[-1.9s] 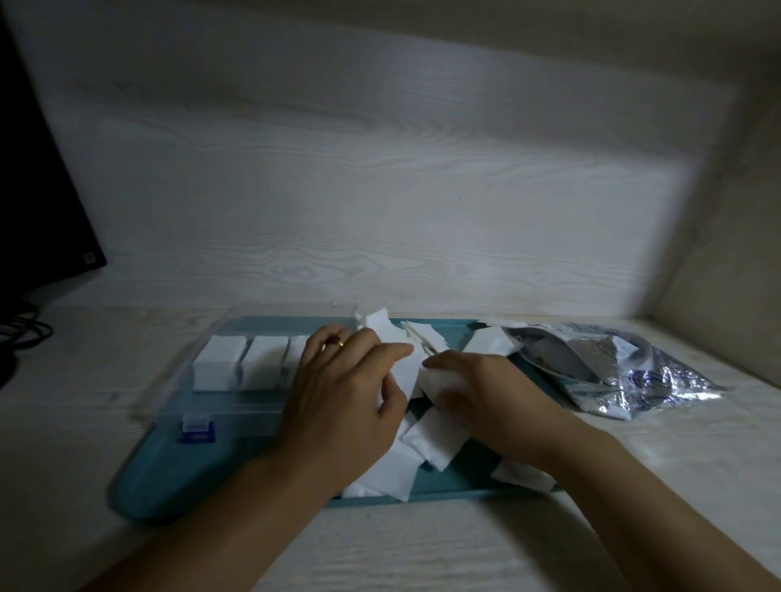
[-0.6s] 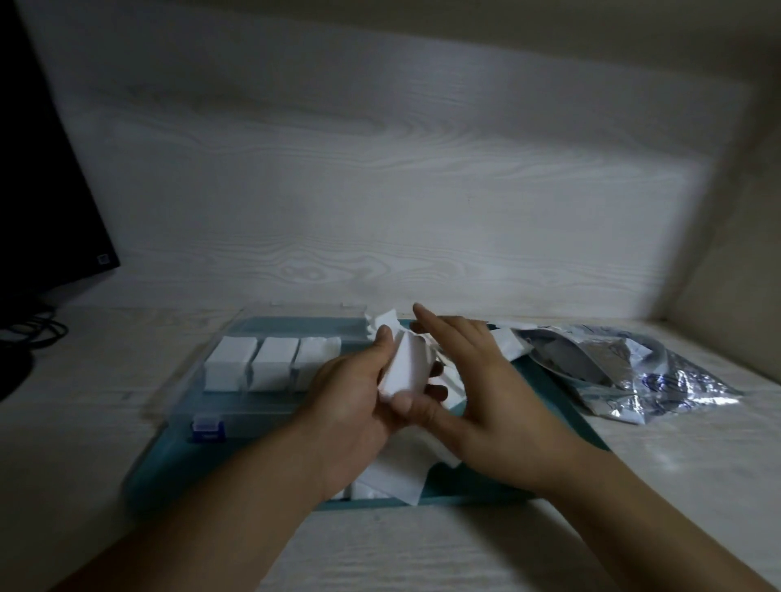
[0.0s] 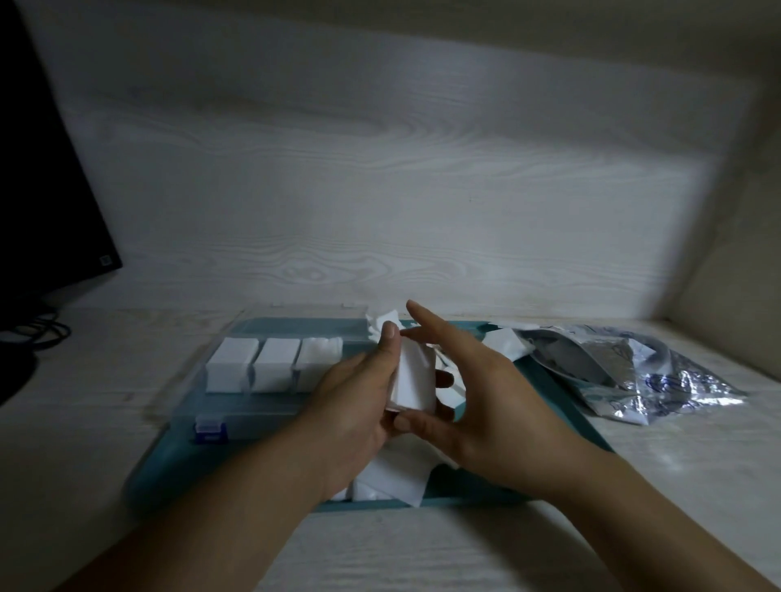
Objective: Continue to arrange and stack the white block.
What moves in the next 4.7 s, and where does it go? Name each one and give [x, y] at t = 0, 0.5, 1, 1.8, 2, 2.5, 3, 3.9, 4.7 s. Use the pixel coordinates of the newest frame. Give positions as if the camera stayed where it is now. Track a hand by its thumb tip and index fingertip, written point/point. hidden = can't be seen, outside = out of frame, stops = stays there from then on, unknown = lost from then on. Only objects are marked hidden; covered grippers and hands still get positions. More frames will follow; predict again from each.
stack of white pads: [414, 375] [421, 373] [428, 377] [423, 400] [422, 396] [415, 394] [380, 372] [376, 373] [388, 370]
white cotton pad: hidden hidden hidden hidden hidden hidden [444, 383] [431, 393] [405, 354]
left hand: [391, 322]/[432, 345] [402, 332]/[437, 341] [426, 344]/[447, 341] [431, 385]/[451, 367] [454, 397]/[458, 374] [438, 385]/[461, 374] [393, 340]/[406, 340] [381, 325]/[404, 341] [379, 320]/[411, 320]
right hand: [393, 422]/[408, 297] [401, 423]/[414, 295] [402, 425]/[403, 331] [409, 436]/[398, 361] [403, 444]/[397, 356] [397, 432]/[395, 353] [486, 345]/[484, 319] [451, 381]/[426, 364] [428, 355]/[428, 342]

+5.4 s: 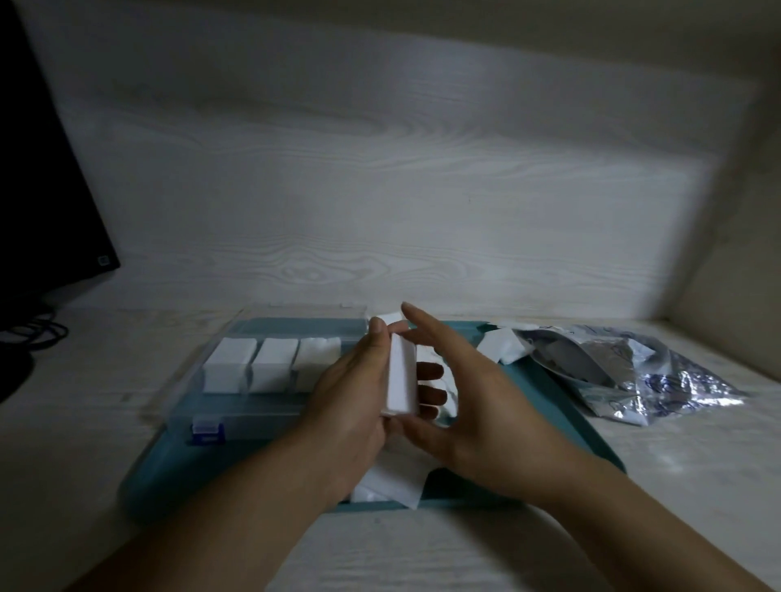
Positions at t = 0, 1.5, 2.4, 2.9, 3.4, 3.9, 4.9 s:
stack of white pads: [400, 375] [406, 378] [397, 370] [376, 374] [384, 372] [409, 398] [409, 385]
white cotton pad: [474, 412] [474, 412] [474, 412] [474, 412] [473, 396] [418, 394] hidden
left hand: [385, 317]/[427, 330] [440, 368]/[445, 336] [425, 399]/[449, 390] [386, 326]/[400, 341] [373, 321]/[411, 342] [407, 341]/[445, 365] [397, 330]/[437, 328]
right hand: [388, 427]/[400, 306] [392, 426]/[404, 315] [391, 426]/[388, 311] [484, 381]/[473, 358] [477, 373]/[480, 379] [433, 373]/[418, 359] [409, 429]/[406, 318]

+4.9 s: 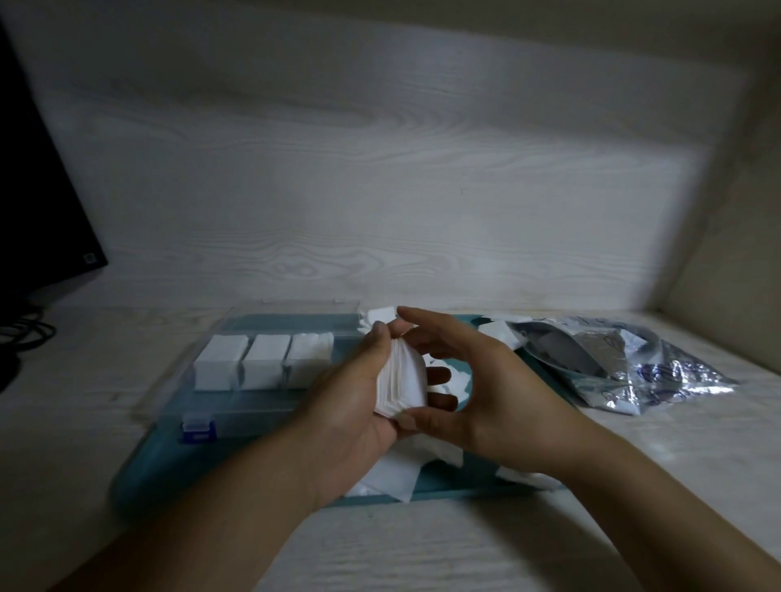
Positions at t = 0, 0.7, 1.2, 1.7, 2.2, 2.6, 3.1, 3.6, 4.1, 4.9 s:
stack of white pads: [400, 378] [406, 375] [406, 375] [389, 369] [387, 368] [378, 362] [366, 359] [364, 358] [368, 362] [391, 379]
white cotton pad: [530, 447] [530, 447] [530, 447] [530, 447] [472, 395] [479, 416] [435, 391] [463, 401] hidden hidden
white cotton pad: [527, 477] [527, 477] [527, 477] [527, 477] [487, 441] [495, 459] stops
white cotton pad: hidden hidden hidden hidden hidden hidden hidden [422, 389] [427, 379] [403, 379]
left hand: [388, 323]/[429, 321] [407, 333]/[432, 318] [410, 339]/[434, 322] [388, 323]/[418, 326] [380, 323]/[411, 332] [364, 317]/[398, 321] [359, 306]/[384, 316] [358, 307]/[381, 314] [367, 315]/[387, 317] [388, 327]/[416, 327]
right hand: [400, 422]/[396, 311] [400, 418]/[401, 300] [402, 418]/[400, 302] [477, 392]/[478, 355] [454, 405]/[455, 381] [461, 372]/[465, 360] [416, 411]/[414, 363] [461, 408]/[443, 410] [418, 393]/[409, 351] [424, 356]/[414, 346]

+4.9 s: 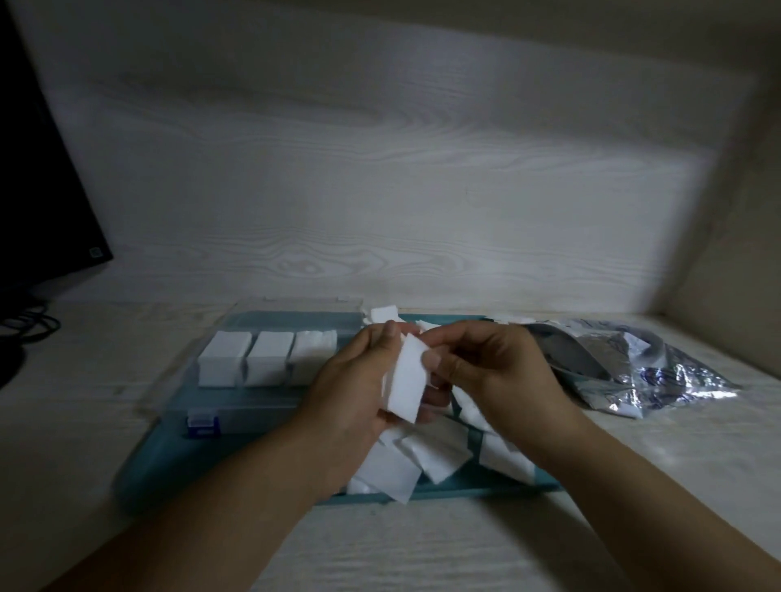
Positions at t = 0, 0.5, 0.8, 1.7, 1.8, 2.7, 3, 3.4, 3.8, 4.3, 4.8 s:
stack of white pads: [397, 378] [402, 377] [403, 376] [378, 360] [378, 360] [389, 369] [399, 374] [400, 375] [402, 376] [403, 381] [376, 362]
white cotton pad: hidden hidden hidden [433, 380] [434, 379] [447, 339] [412, 364] hidden hidden hidden hidden
left hand: [394, 326]/[422, 328] [402, 327]/[430, 326] [410, 334]/[432, 330] [373, 318]/[395, 317] [372, 317]/[394, 316] [392, 327]/[412, 323] [399, 332]/[425, 331] [404, 332]/[426, 328] [414, 334]/[426, 321] [413, 341]/[435, 329] [371, 317]/[396, 314]
right hand: [429, 356]/[420, 346] [401, 427]/[410, 296] [396, 422]/[409, 294] [427, 385]/[425, 341] [427, 387]/[422, 346] [477, 323]/[474, 307] [438, 344]/[431, 332] [405, 407]/[407, 310] [405, 414]/[411, 307] [398, 421]/[398, 320] [429, 401]/[429, 374]

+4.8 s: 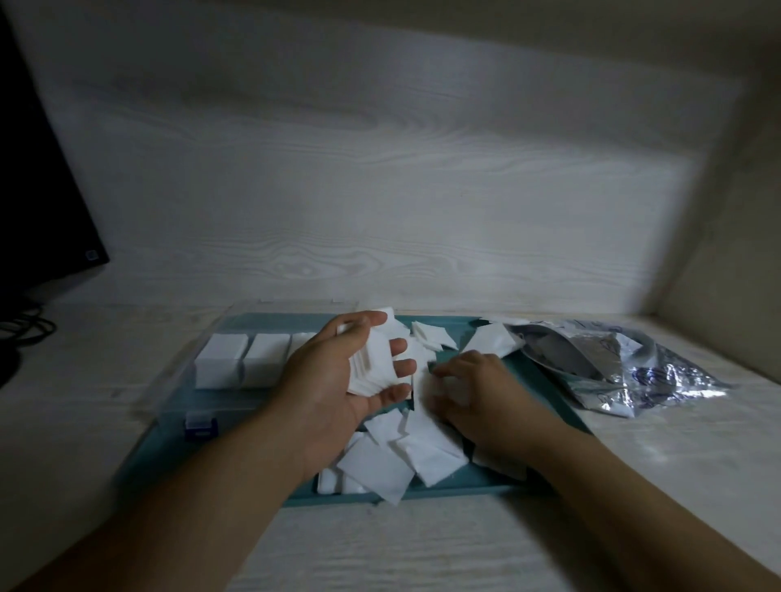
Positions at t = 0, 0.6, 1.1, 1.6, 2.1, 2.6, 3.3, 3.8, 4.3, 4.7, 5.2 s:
stack of white pads: [372, 363] [389, 373] [397, 384] [397, 380] [373, 363] [382, 371] [401, 379] [399, 382] [396, 379] [376, 369] [376, 366]
white cotton pad: [437, 391] [429, 358] [409, 380] hidden hidden hidden hidden hidden hidden hidden hidden
white cotton pad: hidden hidden hidden hidden [434, 389] [438, 351] hidden hidden hidden hidden hidden
left hand: [367, 319]/[391, 316] [391, 333]/[414, 326] [404, 341]/[428, 331] [403, 335]/[422, 324] [370, 322]/[390, 313] [387, 331]/[405, 325] [407, 336]/[425, 325] [403, 335]/[427, 328] [416, 388]/[436, 339] [392, 365]/[404, 338] [394, 338]/[405, 330]
right hand: [424, 401]/[424, 374] [446, 341]/[441, 339] [424, 355]/[423, 339] [398, 409]/[403, 328] [430, 395]/[425, 344] [461, 331]/[447, 325] [408, 412]/[410, 299] [403, 414]/[405, 303] [392, 423]/[390, 309] [436, 347]/[421, 336] [428, 442]/[392, 397]

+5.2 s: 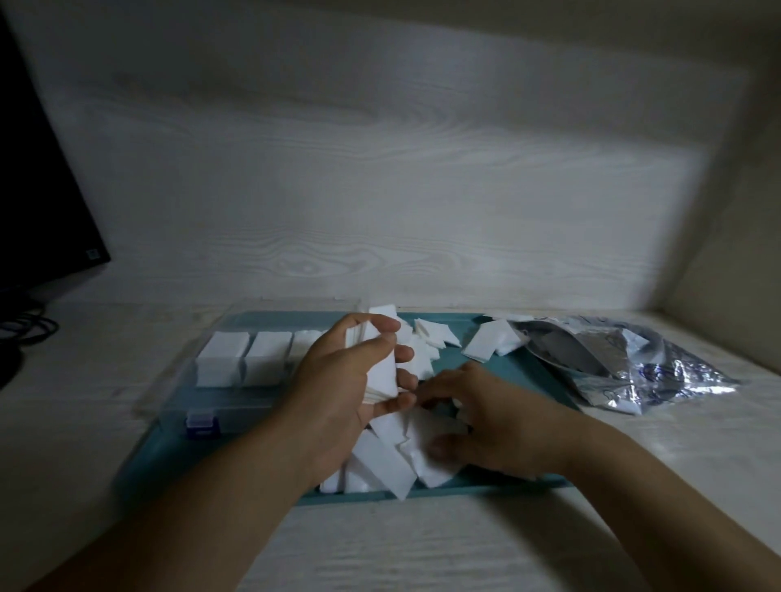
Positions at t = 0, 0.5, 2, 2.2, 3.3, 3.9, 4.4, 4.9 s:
stack of white pads: [378, 364] [379, 369] [368, 365] [393, 385] [395, 383] [403, 396] [429, 343] [371, 277]
white cotton pad: [433, 433] [447, 352] hidden hidden hidden hidden hidden hidden
white cotton pad: [384, 463] [384, 463] [407, 364] [415, 375] hidden hidden hidden hidden
left hand: [396, 335]/[407, 327] [398, 314]/[412, 322] [378, 318]/[398, 315] [415, 337]/[436, 335] [408, 332]/[428, 324] [443, 359]/[433, 325] [433, 351]/[440, 335] [303, 298]/[328, 297]
right hand: [431, 440]/[395, 395] [449, 350]/[447, 339] [438, 354]/[427, 355] [438, 355]/[422, 334] [404, 419]/[405, 326] [415, 382]/[395, 365] [443, 353]/[436, 321] [380, 268]/[371, 262]

